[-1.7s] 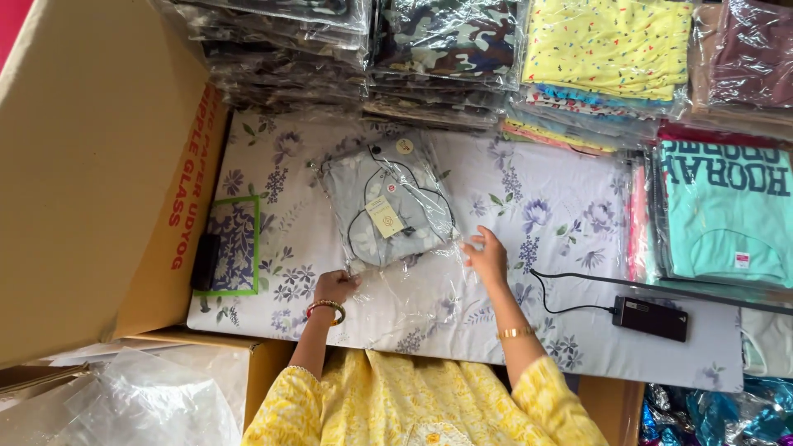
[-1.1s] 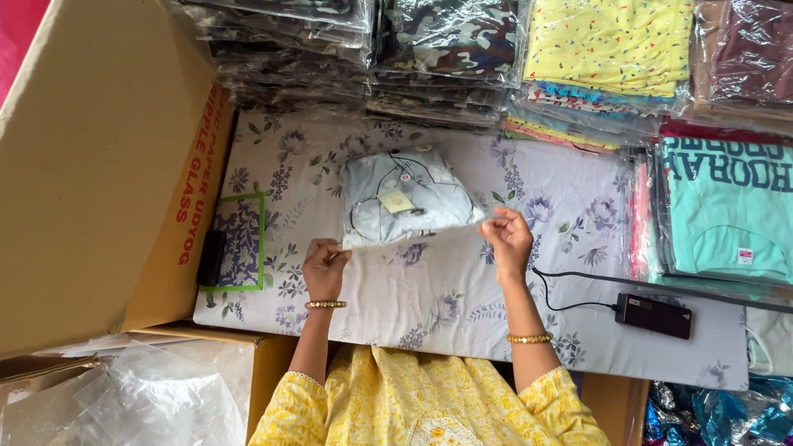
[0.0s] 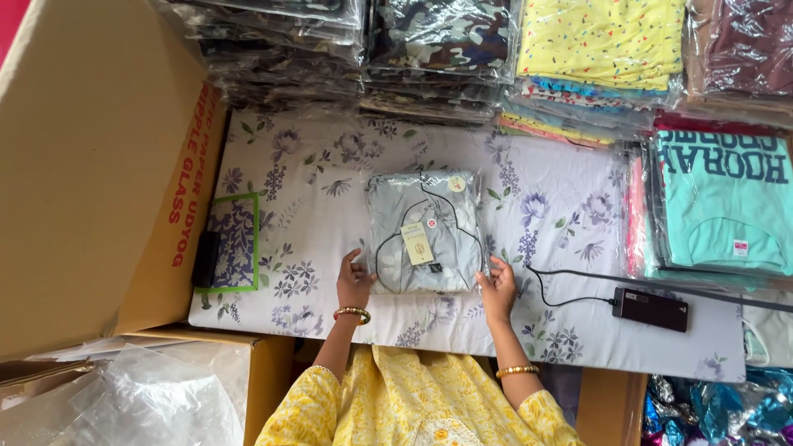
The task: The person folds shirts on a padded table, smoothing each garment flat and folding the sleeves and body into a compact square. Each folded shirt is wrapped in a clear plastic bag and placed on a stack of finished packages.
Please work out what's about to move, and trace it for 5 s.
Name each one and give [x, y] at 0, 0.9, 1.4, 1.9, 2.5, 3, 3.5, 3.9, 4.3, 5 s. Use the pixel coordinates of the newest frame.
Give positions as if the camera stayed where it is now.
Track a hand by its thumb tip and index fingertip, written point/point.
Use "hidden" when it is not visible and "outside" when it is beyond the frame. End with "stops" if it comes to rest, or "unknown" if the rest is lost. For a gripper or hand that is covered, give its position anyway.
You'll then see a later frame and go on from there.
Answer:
bagged light blue-grey shirt: [424, 233] [423, 227] [423, 226] [425, 227] [424, 232] [432, 228] [427, 238] [432, 241] [437, 243] [431, 243]
left hand: [376, 276]/[359, 251] [424, 258]/[420, 228] [425, 258]/[421, 227] [423, 225]/[422, 197] [423, 216]/[421, 187] [406, 255]/[411, 233] [375, 271]/[366, 264] [382, 271]/[371, 270] [385, 272]/[372, 264] [387, 267]/[367, 252]
right hand: [477, 274]/[490, 258] [434, 263]/[443, 233] [434, 263]/[443, 233] [427, 225]/[440, 193] [429, 215]/[438, 186] [505, 236]/[509, 229] [485, 266]/[486, 267] [486, 270]/[488, 278] [487, 277]/[493, 284] [477, 279]/[492, 264]

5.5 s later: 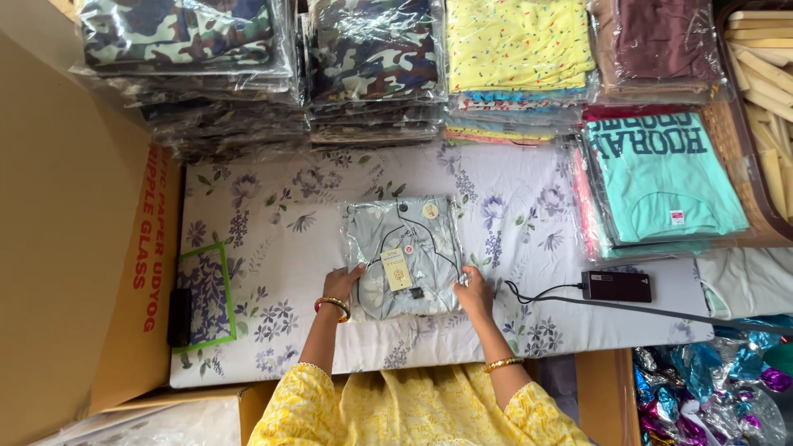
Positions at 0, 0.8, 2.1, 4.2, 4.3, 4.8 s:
bagged light blue-grey shirt: [404, 258] [462, 180] [536, 26] stops
left hand: [362, 265]/[353, 273] [444, 176]/[446, 158] [552, 166]/[541, 152] unknown
right hand: [454, 284]/[466, 267] [484, 297]/[488, 274] [493, 290]/[485, 271] [373, 334]/[359, 279] stops

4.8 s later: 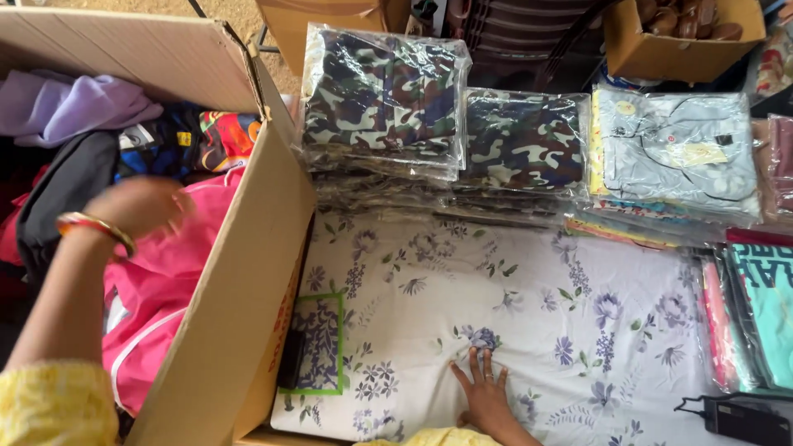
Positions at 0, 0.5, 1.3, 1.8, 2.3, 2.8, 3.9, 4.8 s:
blue and black striped shirt: [159, 146] [139, 158] [87, 151] [210, 201] [350, 257] [509, 321] [525, 344] [572, 361]
dark charcoal garment: [64, 196] [64, 196] [67, 200] [115, 236] [231, 322] outside hidden hidden
left hand: [179, 228]/[186, 233] [192, 195]/[187, 186] [64, 173]/[62, 180] unknown
right hand: [461, 424]/[453, 362] [457, 427]/[447, 367] [451, 431]/[441, 372] [463, 428]/[454, 369] [470, 423]/[462, 365] [529, 324]/[519, 301] [553, 410]/[538, 380] [695, 353]/[702, 337]

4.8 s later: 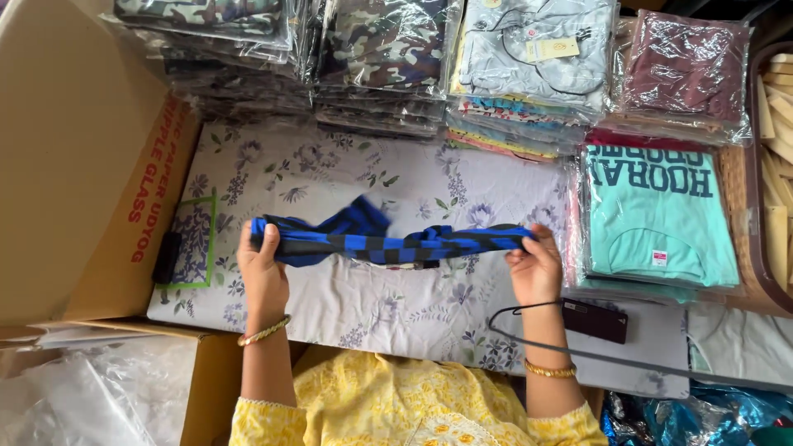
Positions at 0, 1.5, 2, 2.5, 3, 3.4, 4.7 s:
blue and black striped shirt: [390, 243] [406, 221] [405, 230] [413, 213] [412, 214] [406, 228] [422, 240]
left hand: [270, 228]/[269, 232] [319, 274]/[323, 272] [322, 287]/[325, 283] [329, 226]/[324, 220] [329, 243]/[320, 243] [312, 271]/[301, 276] [361, 180]/[349, 166]
right hand: [523, 243]/[532, 228] [494, 283]/[487, 271] [480, 303]/[481, 295] [488, 259]/[500, 239] [481, 268]/[488, 250] [501, 268]/[503, 258] [483, 193]/[487, 180]

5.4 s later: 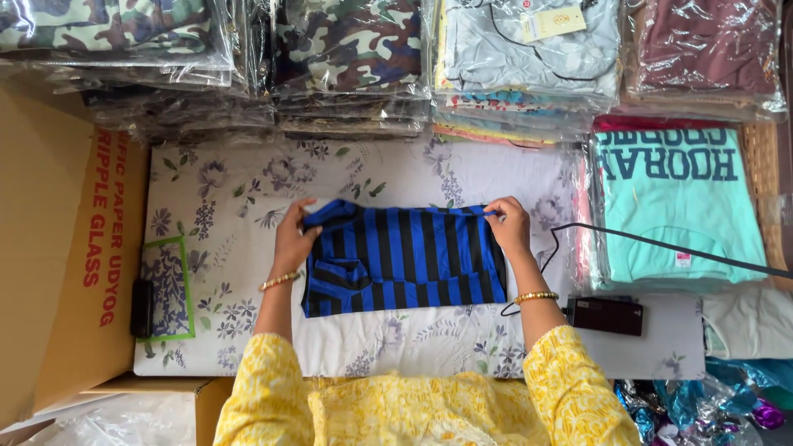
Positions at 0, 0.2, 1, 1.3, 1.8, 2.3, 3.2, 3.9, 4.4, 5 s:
blue and black striped shirt: [405, 258] [403, 266] [405, 261] [404, 258] [406, 260] [396, 258] [394, 262] [407, 260] [383, 260] [330, 269]
left hand: [320, 230]/[315, 208] [321, 268]/[321, 242] [312, 234]/[308, 226] [338, 243]/[337, 224] [330, 250]/[337, 246] [310, 224]/[301, 207] [326, 275]/[336, 254] [499, 332]/[511, 308] [444, 314]/[439, 285] [300, 312]/[291, 297]
right hand: [488, 216]/[487, 211] [491, 237]/[487, 233] [502, 229]/[504, 219] [498, 233]/[500, 217] [489, 243]/[492, 236] [478, 223]/[487, 210] [467, 253]/[473, 242] [492, 234]/[502, 225] [451, 232]/[440, 220] [300, 235]/[294, 224]

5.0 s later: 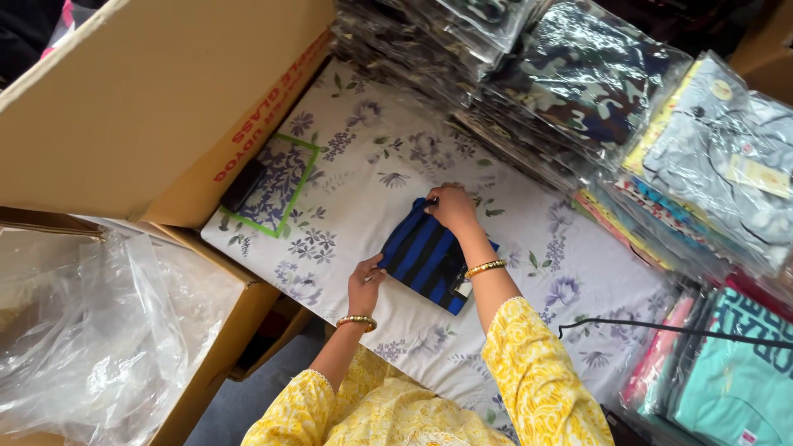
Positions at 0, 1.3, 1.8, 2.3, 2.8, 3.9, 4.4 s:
blue and black striped shirt: [434, 254] [514, 258] [495, 269] [493, 274] stops
left hand: [384, 274]/[382, 256] [458, 270]/[473, 267] [459, 244]/[471, 238] [474, 220]/[477, 210] [485, 223]/[478, 210] [475, 247]/[478, 213] [470, 261]/[470, 221]
right hand: [428, 210]/[430, 198] [531, 316]/[536, 306] [539, 280]/[543, 273] [546, 250]/[546, 250] [542, 252]/[549, 248] [534, 275]/[546, 261] [528, 290]/[549, 270]

